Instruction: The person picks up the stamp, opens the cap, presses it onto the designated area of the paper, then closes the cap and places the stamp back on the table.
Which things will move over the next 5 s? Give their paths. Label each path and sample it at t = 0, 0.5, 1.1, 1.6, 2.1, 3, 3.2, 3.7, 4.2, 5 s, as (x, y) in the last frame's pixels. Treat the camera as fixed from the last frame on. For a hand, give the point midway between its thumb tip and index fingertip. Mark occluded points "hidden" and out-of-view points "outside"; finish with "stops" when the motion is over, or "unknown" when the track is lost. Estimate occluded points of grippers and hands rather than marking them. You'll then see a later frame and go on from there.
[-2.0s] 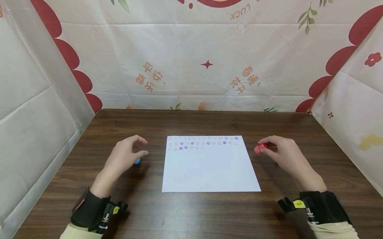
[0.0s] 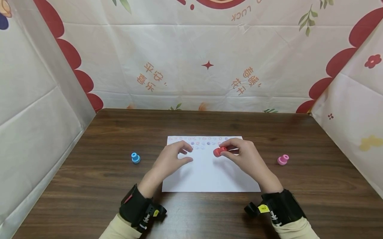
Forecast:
red stamp body: (221, 151) (213, 151) (208, 153) (209, 153) (219, 149) (237, 141) (234, 140) (225, 140) (216, 138) (208, 144)
red stamp cap: (217, 153) (208, 153) (203, 153) (203, 153) (190, 149) (167, 143) stops
left hand: (198, 155) (205, 156) (212, 155) (211, 155) unknown
right hand: (227, 151) (219, 151) (215, 153) (215, 153) unknown

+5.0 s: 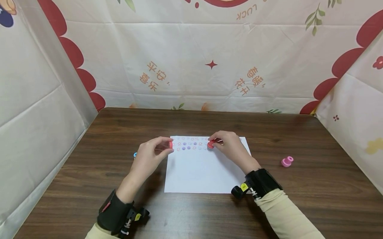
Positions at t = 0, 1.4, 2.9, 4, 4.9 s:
red stamp cap: (171, 145) (174, 146) (177, 148) (182, 148) (193, 150)
left hand: (179, 146) (182, 147) (185, 150) (191, 150) (202, 152)

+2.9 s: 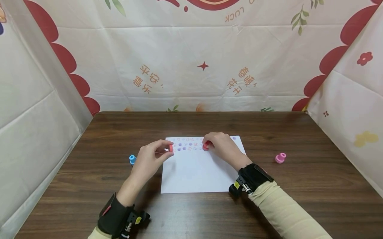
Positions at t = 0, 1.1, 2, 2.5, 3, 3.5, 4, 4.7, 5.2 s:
red stamp body: (206, 145) (209, 140) (203, 149) (200, 151) (200, 151) (200, 151) (200, 151) (199, 153) (194, 150)
red stamp cap: (171, 148) (177, 149) (188, 150) (193, 151) (194, 151) (194, 152) (194, 151) (194, 154) (190, 153)
left hand: (179, 150) (185, 150) (196, 151) (201, 152) (202, 153) (203, 152) (203, 152) (203, 155) (199, 154)
right hand: (212, 145) (218, 140) (212, 149) (209, 151) (208, 152) (208, 151) (208, 151) (207, 153) (213, 151)

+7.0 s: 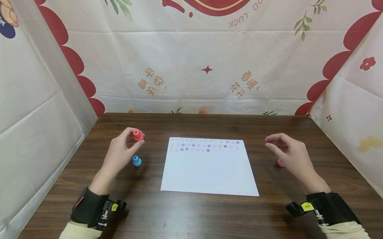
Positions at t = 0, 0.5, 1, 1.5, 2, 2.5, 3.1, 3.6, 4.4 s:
red stamp body: (138, 135) (124, 140) (121, 148) (124, 156) (125, 159) stops
red stamp cap: (139, 137) (125, 143) (124, 151) (125, 158) (127, 162) stops
left hand: (148, 138) (134, 144) (131, 150) (134, 159) (134, 162) (135, 163) (135, 158) (132, 155) (130, 152)
right hand: (272, 143) (282, 146) (286, 149) (288, 150) (288, 151) (287, 152) (287, 156) stops

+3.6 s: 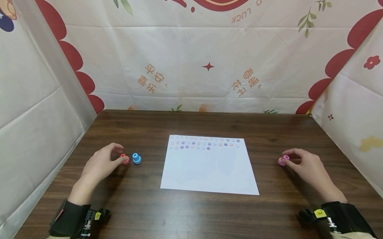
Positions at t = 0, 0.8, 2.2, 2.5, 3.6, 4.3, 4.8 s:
pink stamp body: (285, 159) (285, 158) (260, 146) (252, 144) (230, 143) (221, 145) (214, 150)
pink stamp cap: (282, 163) (282, 161) (256, 149) (249, 147) (226, 146) (216, 147) (209, 151)
left hand: (131, 153) (130, 150) (153, 143) (161, 143) (182, 145) (189, 149) (200, 154)
right hand: (288, 158) (289, 158) (265, 146) (257, 145) (236, 143) (227, 145) (220, 150)

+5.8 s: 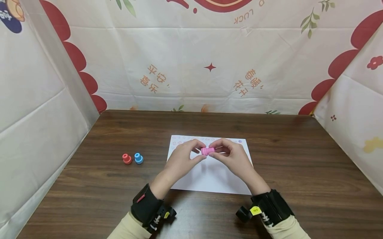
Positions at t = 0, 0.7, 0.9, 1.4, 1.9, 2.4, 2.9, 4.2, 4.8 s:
pink stamp body: (209, 151) (210, 153) (209, 152) (229, 145) (231, 144) (230, 143) (227, 141) (216, 146) (216, 147)
pink stamp cap: (203, 151) (203, 153) (203, 152) (184, 147) (182, 148) stops
left hand: (212, 152) (211, 154) (210, 153) (191, 148) (189, 148) stops
right hand: (216, 151) (215, 153) (216, 153) (235, 146) (237, 145) (237, 143) (233, 141) (221, 145) (221, 146)

